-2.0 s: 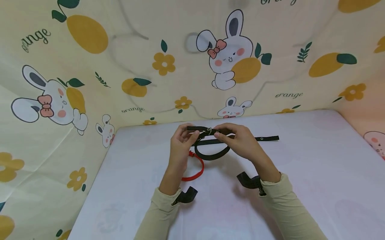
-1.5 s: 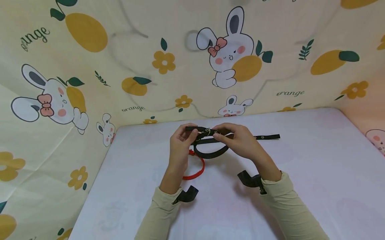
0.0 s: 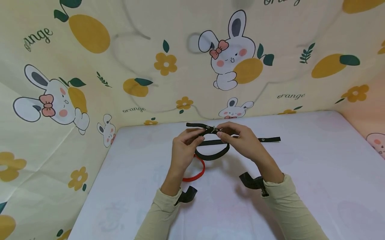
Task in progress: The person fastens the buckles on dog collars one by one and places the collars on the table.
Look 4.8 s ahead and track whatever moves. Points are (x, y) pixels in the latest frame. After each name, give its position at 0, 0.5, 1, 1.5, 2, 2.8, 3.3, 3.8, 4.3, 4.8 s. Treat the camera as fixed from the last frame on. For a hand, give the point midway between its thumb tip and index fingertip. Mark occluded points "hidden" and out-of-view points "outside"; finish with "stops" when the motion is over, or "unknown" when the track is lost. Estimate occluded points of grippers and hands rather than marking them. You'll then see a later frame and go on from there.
left hand: (208, 134) (209, 133) (209, 135) (207, 133) (201, 131) (202, 133) (209, 135) stops

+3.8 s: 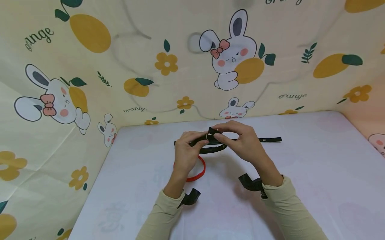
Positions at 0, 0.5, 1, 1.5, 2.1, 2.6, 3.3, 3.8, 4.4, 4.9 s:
black dog collar with metal buckle: (210, 141) (209, 145) (208, 145) (209, 144) (211, 140) (212, 140) (208, 138) (212, 140) (216, 142) (220, 149)
left hand: (212, 137) (212, 136) (212, 136) (208, 132) (201, 130) (200, 129) (195, 128) (201, 132) (205, 141) (210, 147)
right hand: (218, 133) (219, 136) (217, 137) (215, 138) (221, 135) (224, 131) (226, 137) (229, 138) (232, 140) (235, 147)

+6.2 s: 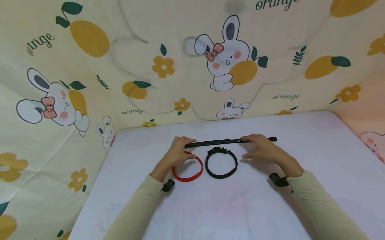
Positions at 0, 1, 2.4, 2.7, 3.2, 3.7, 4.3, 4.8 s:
black dog collar with metal buckle: (224, 141) (221, 142) (216, 146) (218, 155) (218, 156) (217, 146) stops
left hand: (199, 149) (179, 145) (181, 129) (188, 133) (193, 132) (202, 134) stops
right hand: (245, 148) (266, 135) (251, 119) (244, 122) (232, 129) (222, 135) (217, 139) (221, 138)

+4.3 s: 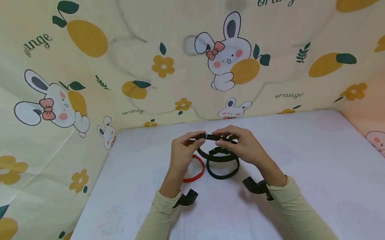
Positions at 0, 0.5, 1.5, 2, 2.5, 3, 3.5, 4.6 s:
left hand: (208, 136) (206, 135) (210, 138) stops

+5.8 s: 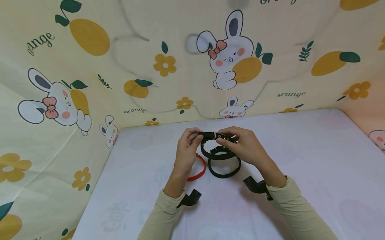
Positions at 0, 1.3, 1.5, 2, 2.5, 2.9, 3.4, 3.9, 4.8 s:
black dog collar with metal buckle: (219, 146) (220, 148) (220, 148) (219, 148) (219, 148) (222, 144) (220, 145) (219, 145) (215, 138)
left hand: (206, 134) (214, 137) (214, 138) (209, 135) (205, 133) (210, 134) (213, 136) (212, 135) (205, 132)
right hand: (220, 138) (220, 140) (219, 140) (221, 139) (221, 138) (226, 132) (224, 132) (224, 133) (227, 130)

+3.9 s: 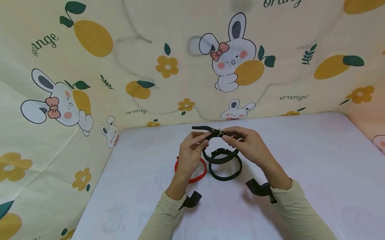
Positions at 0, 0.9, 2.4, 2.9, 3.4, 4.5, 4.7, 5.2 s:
black dog collar with metal buckle: (220, 147) (217, 140) (210, 144) (208, 145) (208, 144) (214, 140) stops
left hand: (214, 137) (206, 134) (210, 136) (210, 136) (209, 135) (200, 132) stops
right hand: (225, 135) (229, 132) (216, 138) (214, 139) (213, 136) (223, 133) (223, 133) (225, 135)

